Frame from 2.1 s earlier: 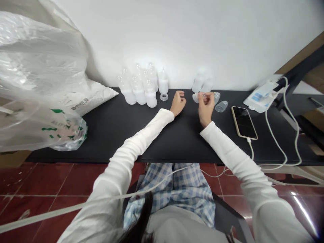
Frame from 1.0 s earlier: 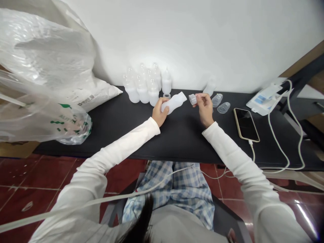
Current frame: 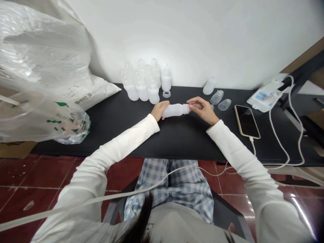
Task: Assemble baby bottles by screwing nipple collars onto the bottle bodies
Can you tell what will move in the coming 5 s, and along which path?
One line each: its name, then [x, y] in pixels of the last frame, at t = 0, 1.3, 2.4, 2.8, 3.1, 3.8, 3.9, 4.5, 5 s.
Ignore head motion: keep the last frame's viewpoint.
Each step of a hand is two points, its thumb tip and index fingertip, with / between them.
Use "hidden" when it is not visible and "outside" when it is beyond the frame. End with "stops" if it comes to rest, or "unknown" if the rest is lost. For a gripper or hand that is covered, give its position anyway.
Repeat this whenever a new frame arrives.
frosted white bottle body: [174, 110] [177, 107] [169, 101] [168, 106] [172, 110] [175, 109] [177, 111] [177, 106] [183, 91]
collar with clear nipple: [188, 108] [193, 107] [183, 99] [182, 106] [184, 111] [188, 109] [190, 111] [189, 102] [188, 80]
clear dome bottle cap: [224, 105] [224, 105] [202, 97] [189, 106] [188, 111] [191, 110] [192, 112] [194, 100] [190, 76]
left hand: [171, 99]/[169, 108] [179, 113]/[179, 104] [167, 95]/[166, 100] [166, 94]/[164, 104] [171, 98]/[167, 107] [177, 105]/[172, 107] [180, 111]/[175, 107] [177, 107]/[173, 105] [179, 115]/[177, 103]
right hand: [188, 107]/[188, 104] [187, 107]/[189, 108] [206, 93]/[202, 91] [185, 111]/[186, 105] [186, 107]/[190, 111] [189, 105]/[192, 109] [188, 105]/[192, 111] [189, 100]/[190, 100] [181, 80]/[191, 73]

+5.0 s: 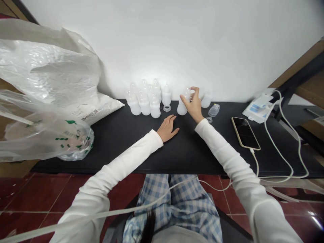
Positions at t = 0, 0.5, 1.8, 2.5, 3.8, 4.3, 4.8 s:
frosted white bottle body: [183, 106] [175, 99] stops
collar with clear nipple: [186, 97] [176, 91] stops
clear dome bottle cap: [188, 93] [177, 87] stops
translucent collar ring: [167, 108] [167, 108] [174, 117] [180, 119] stops
clear silicone nipple: [209, 119] [209, 119] [185, 115] [183, 120] stops
left hand: [179, 128]/[177, 116] [178, 127]/[174, 114] [172, 114]/[173, 115] [180, 117]/[179, 117] [181, 121]/[179, 117] stops
right hand: [180, 96]/[189, 90] [173, 98]/[181, 89] [185, 117]/[183, 114] [181, 119]/[184, 119] [179, 120]/[179, 121] [179, 119]/[179, 122] [180, 120]/[178, 117]

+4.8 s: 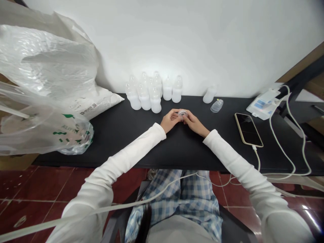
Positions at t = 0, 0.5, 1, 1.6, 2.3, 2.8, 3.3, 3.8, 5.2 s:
translucent collar ring: [182, 114] [181, 114] [181, 117] [180, 117] [181, 114] [182, 114] [199, 101] [219, 96] [185, 116]
clear silicone nipple: [182, 115] [182, 115] [181, 117] [181, 118] [181, 115] [182, 116] [203, 103] [223, 100] [190, 116]
frosted white bottle body: [210, 95] [210, 95] [210, 95] [210, 95] [210, 95] [210, 95] [210, 95] [209, 94] [174, 118]
left hand: [183, 117]/[180, 112] [181, 117]/[178, 113] [181, 114]/[180, 114] [181, 116]/[178, 116] [181, 117]/[179, 112] [182, 116]/[178, 113] [189, 105]/[188, 100] [212, 98]/[205, 92] [169, 108]/[169, 117]
right hand: [182, 115]/[179, 113] [180, 115]/[178, 115] [181, 114]/[180, 117] [181, 115]/[179, 117] [181, 115]/[179, 113] [180, 115]/[180, 111] [201, 100]/[199, 99] [217, 97]/[223, 93] [187, 119]/[188, 116]

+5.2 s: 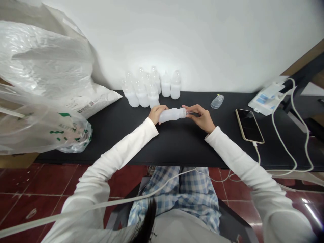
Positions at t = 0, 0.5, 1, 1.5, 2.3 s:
translucent collar ring: [184, 113] [186, 112] [188, 115] [191, 113] [188, 104]
clear silicone nipple: [189, 113] [190, 112] [192, 113] [196, 113] [194, 101]
frosted white bottle body: [171, 115] [173, 115] [176, 118] [180, 114] [178, 108]
clear dome bottle cap: [217, 102] [217, 102] [217, 102] [217, 102] [211, 97]
left hand: [168, 104]/[168, 114] [177, 112]/[173, 113] [179, 121]/[178, 115] [181, 118]/[181, 107] [181, 112]/[177, 102]
right hand: [186, 116]/[187, 113] [188, 109]/[189, 114] [184, 120]/[187, 112] [186, 110]/[193, 116] [215, 93]/[212, 87]

